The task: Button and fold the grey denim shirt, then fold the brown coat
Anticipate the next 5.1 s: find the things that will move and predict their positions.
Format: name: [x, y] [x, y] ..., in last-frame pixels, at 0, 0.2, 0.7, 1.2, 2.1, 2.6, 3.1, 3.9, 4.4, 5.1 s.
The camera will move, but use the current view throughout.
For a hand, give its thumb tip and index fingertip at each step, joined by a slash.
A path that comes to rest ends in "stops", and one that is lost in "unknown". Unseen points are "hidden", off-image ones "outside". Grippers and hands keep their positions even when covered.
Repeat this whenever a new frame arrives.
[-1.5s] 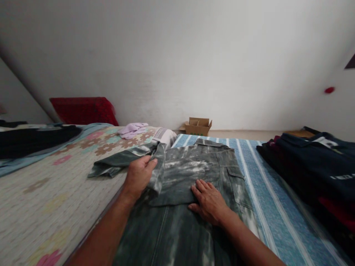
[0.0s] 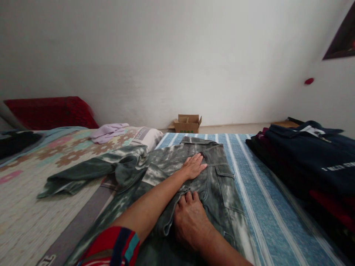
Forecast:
grey tie-dye denim shirt: [180, 198] [179, 197] [179, 198] [173, 208] [156, 237] [156, 227] [165, 219] [162, 226] [164, 235] [167, 231]
left hand: [206, 165]/[202, 158] [207, 165]/[202, 157] [199, 169]/[194, 165] [182, 196]/[179, 196] [175, 210]/[189, 208] outside outside outside outside outside
right hand: [174, 220]/[176, 207] [173, 222]/[176, 208] [172, 220]/[174, 205] [174, 220]/[173, 211] [185, 186]/[180, 195] [201, 174]/[199, 170] [205, 168]/[205, 169] [206, 167]/[207, 167] stops

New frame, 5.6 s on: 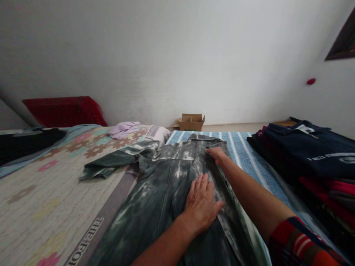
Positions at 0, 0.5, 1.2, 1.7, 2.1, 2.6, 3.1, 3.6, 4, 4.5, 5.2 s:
left hand: [223, 202]/[214, 184] [215, 188]/[205, 173] [216, 189]/[205, 172] [213, 189]/[199, 175] [212, 197]/[198, 180] [199, 192]/[194, 185] [188, 158]/[187, 158] [190, 152]/[184, 148] [190, 151]/[187, 147] stops
right hand: [205, 149]/[205, 150] [204, 147]/[205, 147] [195, 165]/[199, 159] [194, 166]/[200, 158] stops

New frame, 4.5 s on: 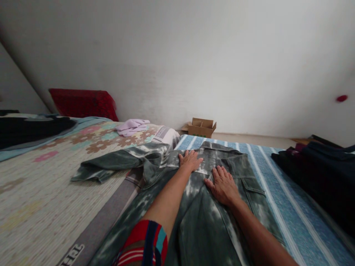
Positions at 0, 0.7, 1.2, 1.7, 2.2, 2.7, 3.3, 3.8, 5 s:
grey tie-dye denim shirt: [193, 202] [193, 202] [193, 202] [192, 202] [192, 201] [193, 200] [192, 201] [192, 201] [189, 214]
left hand: [202, 158]/[199, 154] [202, 159]/[200, 154] [201, 159]/[200, 155] [176, 154]/[176, 152] [176, 150]/[176, 149] [191, 153]/[190, 152] [194, 164]/[189, 158] [197, 161]/[194, 154] [141, 196]/[135, 196]

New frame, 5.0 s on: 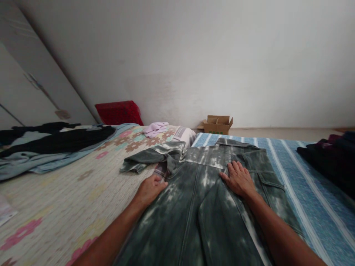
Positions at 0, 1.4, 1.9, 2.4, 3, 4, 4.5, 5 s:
grey tie-dye denim shirt: [206, 200] [194, 207] [196, 204] [220, 202] [231, 213] [250, 223] [246, 249] [246, 249]
left hand: [166, 182]/[162, 183] [167, 202]/[170, 193] [167, 203]/[165, 202] [162, 235]/[168, 229] [187, 251]/[189, 247] unknown
right hand: [221, 173]/[228, 165] [141, 167]/[140, 164] [168, 143]/[165, 143] [257, 157]/[259, 158] [280, 157]/[282, 155] [301, 171]/[304, 166] [297, 259]/[291, 239] outside

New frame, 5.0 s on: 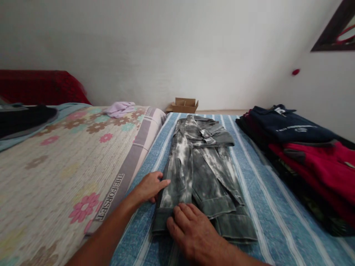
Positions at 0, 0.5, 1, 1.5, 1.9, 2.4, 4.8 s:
left hand: [170, 179]/[166, 178] [174, 194]/[166, 181] [172, 201]/[164, 187] [172, 204]/[163, 189] [170, 213]/[162, 190] [171, 184]/[170, 174] [189, 147]/[184, 141]

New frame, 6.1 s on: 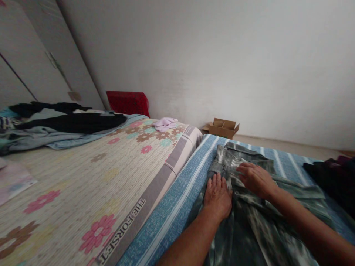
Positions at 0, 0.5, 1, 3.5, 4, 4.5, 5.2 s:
grey tie-dye denim shirt: [252, 213] [252, 213] [245, 209] [251, 217] [247, 217] [245, 226] [245, 226]
left hand: [231, 190]/[224, 179] [227, 189]/[227, 184] [211, 168]/[210, 170] [215, 168]/[212, 166] [221, 170]/[221, 167] [228, 184]/[223, 172] outside/[217, 236]
right hand: [241, 175]/[238, 177] [222, 173]/[217, 170] [223, 172]/[217, 171] unknown

